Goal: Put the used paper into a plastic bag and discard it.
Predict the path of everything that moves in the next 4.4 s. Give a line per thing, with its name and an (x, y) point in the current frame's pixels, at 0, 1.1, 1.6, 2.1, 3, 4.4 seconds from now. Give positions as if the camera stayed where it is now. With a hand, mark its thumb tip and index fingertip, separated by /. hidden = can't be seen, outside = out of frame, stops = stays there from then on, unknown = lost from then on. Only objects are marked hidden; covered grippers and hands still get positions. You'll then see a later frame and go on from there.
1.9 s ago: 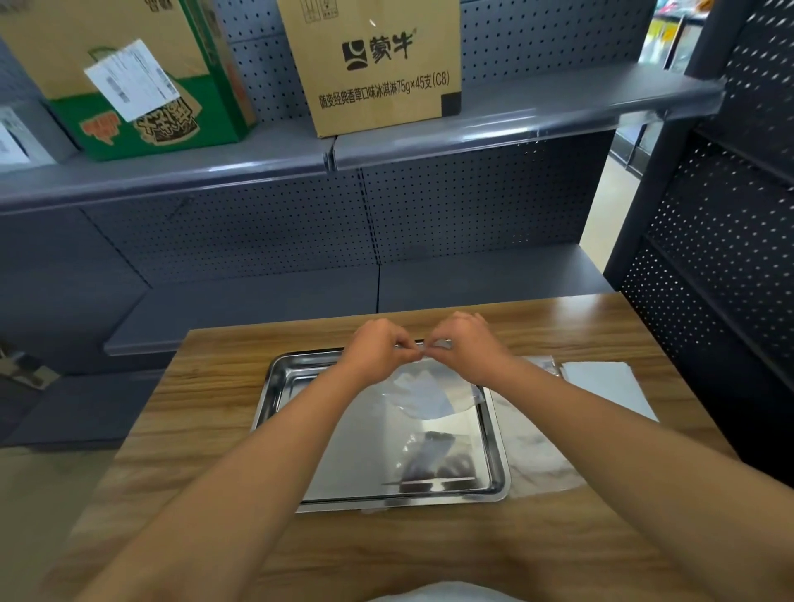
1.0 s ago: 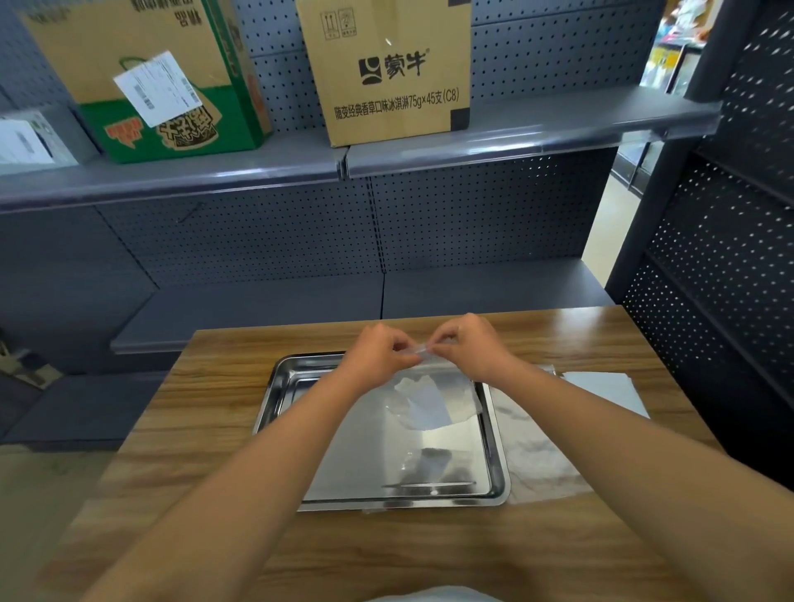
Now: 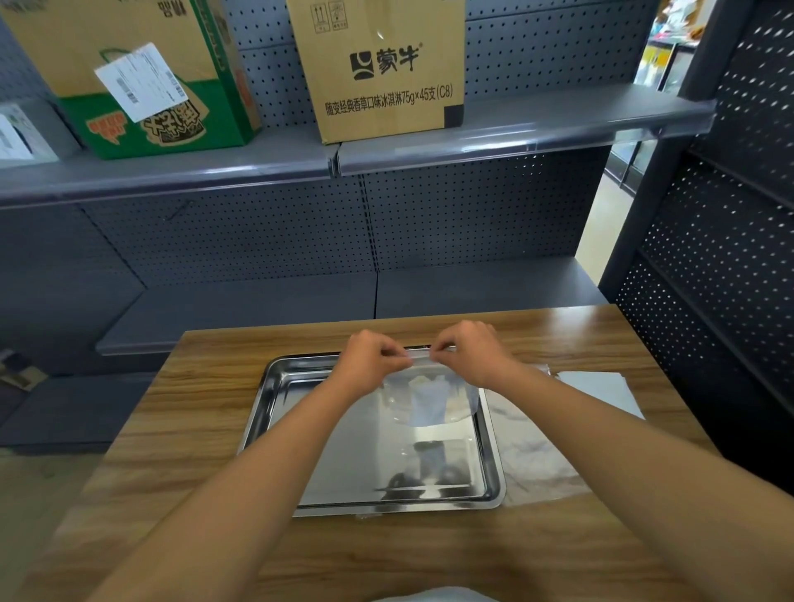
clear zip bag with crumpled paper: (428, 393) (421, 393) (411, 382) (414, 378) (406, 375) outside
left hand: (412, 361)/(410, 361) (410, 357)/(407, 356) (408, 347)/(409, 343) (394, 340)/(391, 337) (371, 340)/(369, 338) (691, 559)/(711, 574)
right hand: (432, 351)/(431, 356) (416, 354)/(416, 354) (407, 350)/(410, 350) (422, 344)/(424, 346) (431, 331)/(431, 331) outside

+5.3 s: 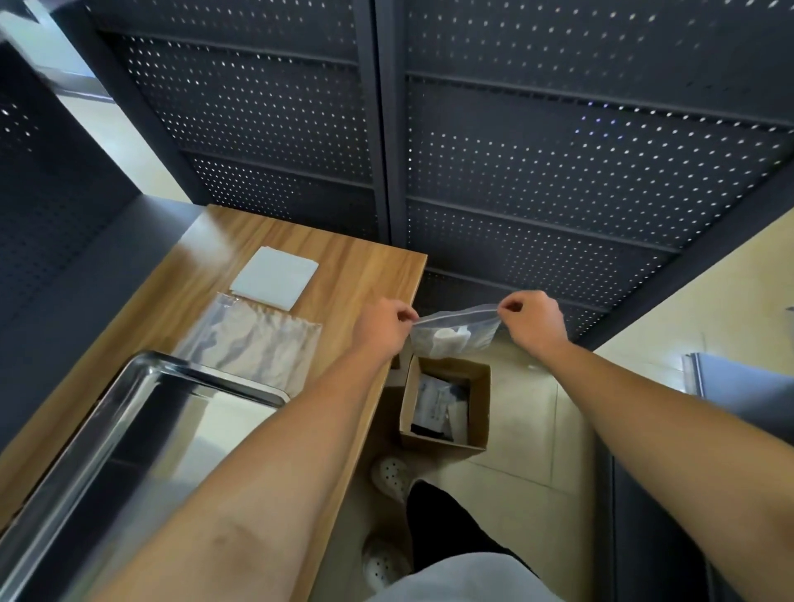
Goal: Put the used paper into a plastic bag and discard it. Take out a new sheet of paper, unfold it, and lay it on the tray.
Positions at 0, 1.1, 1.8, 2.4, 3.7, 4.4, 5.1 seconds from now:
clear zip bag with crumpled paper: (454, 333) (409, 375) hidden hidden hidden hidden hidden
new white paper sheet: (274, 277) (274, 277) (272, 277) (267, 269) (148, 530) (112, 566) (142, 542)
left hand: (413, 318)/(419, 315) (306, 311)/(303, 305) (250, 289)/(229, 288) (239, 270)/(232, 265) (93, 567)/(112, 551) (88, 562)/(82, 542) (116, 533)/(88, 538)
right hand: (503, 308)/(495, 311) (388, 299)/(387, 304) (303, 287)/(293, 277) (290, 266)/(289, 254) (149, 500)/(145, 499) (74, 567)/(76, 575) (117, 531)/(123, 537)

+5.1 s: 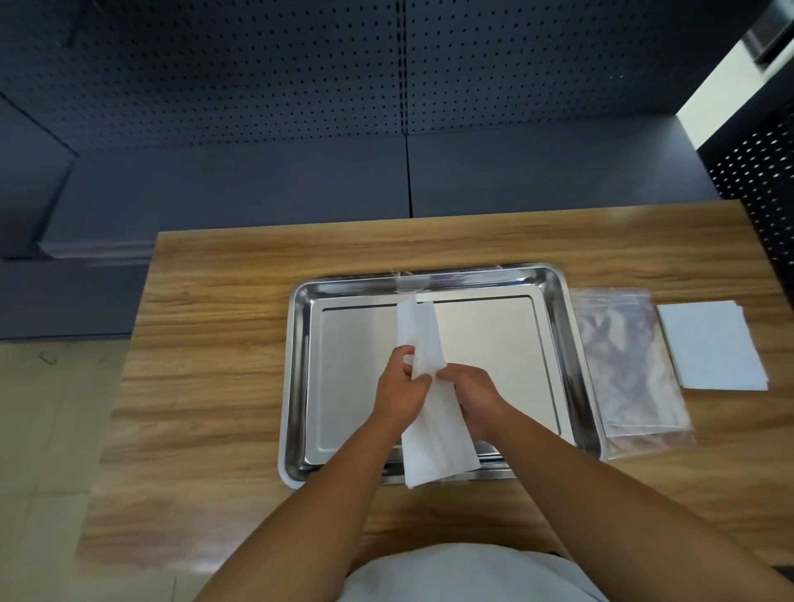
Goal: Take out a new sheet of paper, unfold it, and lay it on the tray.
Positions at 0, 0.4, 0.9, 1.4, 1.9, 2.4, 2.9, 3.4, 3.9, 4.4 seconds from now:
new white paper sheet: (433, 395) (433, 368) (415, 381) (418, 378) (419, 381) (418, 385) (393, 380) (413, 379) (422, 384) (432, 381)
left hand: (430, 369)/(418, 347) (373, 354)/(375, 354) (387, 366)/(385, 357) (400, 373)/(395, 366) (394, 383)/(391, 370) (391, 377)/(390, 371) (323, 369)/(321, 365) (259, 369)/(280, 365) (299, 403)/(298, 370) (315, 401)/(303, 361)
right hand: (437, 376)/(429, 375) (499, 365)/(489, 377) (417, 371)/(416, 368) (389, 390)/(383, 377) (398, 380)/(395, 399) (393, 378)/(395, 400) (469, 356)/(454, 360) (564, 354)/(551, 362) (570, 373)/(565, 348) (566, 389)/(576, 349)

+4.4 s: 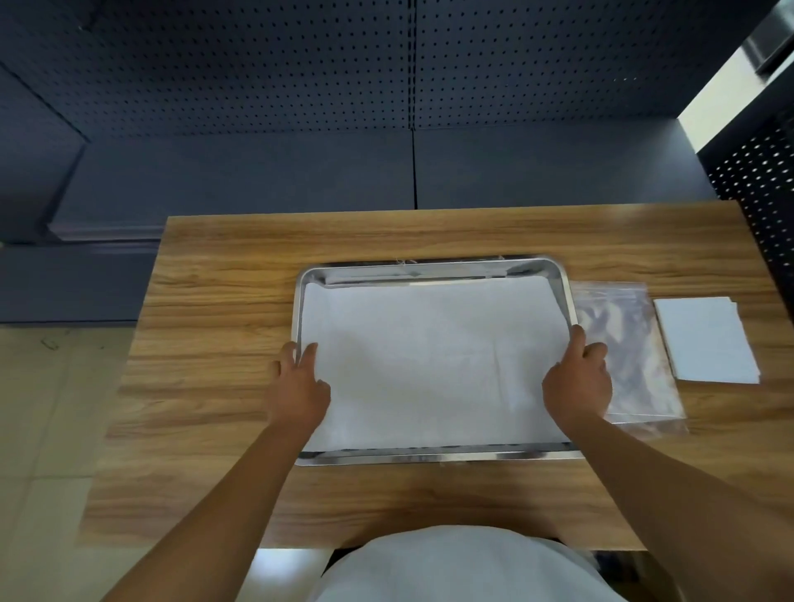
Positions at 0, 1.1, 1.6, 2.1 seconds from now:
left hand: (319, 382)/(308, 343) (355, 376)/(333, 337) (303, 373)/(307, 381) (310, 349)/(298, 347)
right hand: (564, 375)/(574, 337) (508, 377)/(525, 345) (556, 375)/(582, 368) (545, 370)/(574, 361)

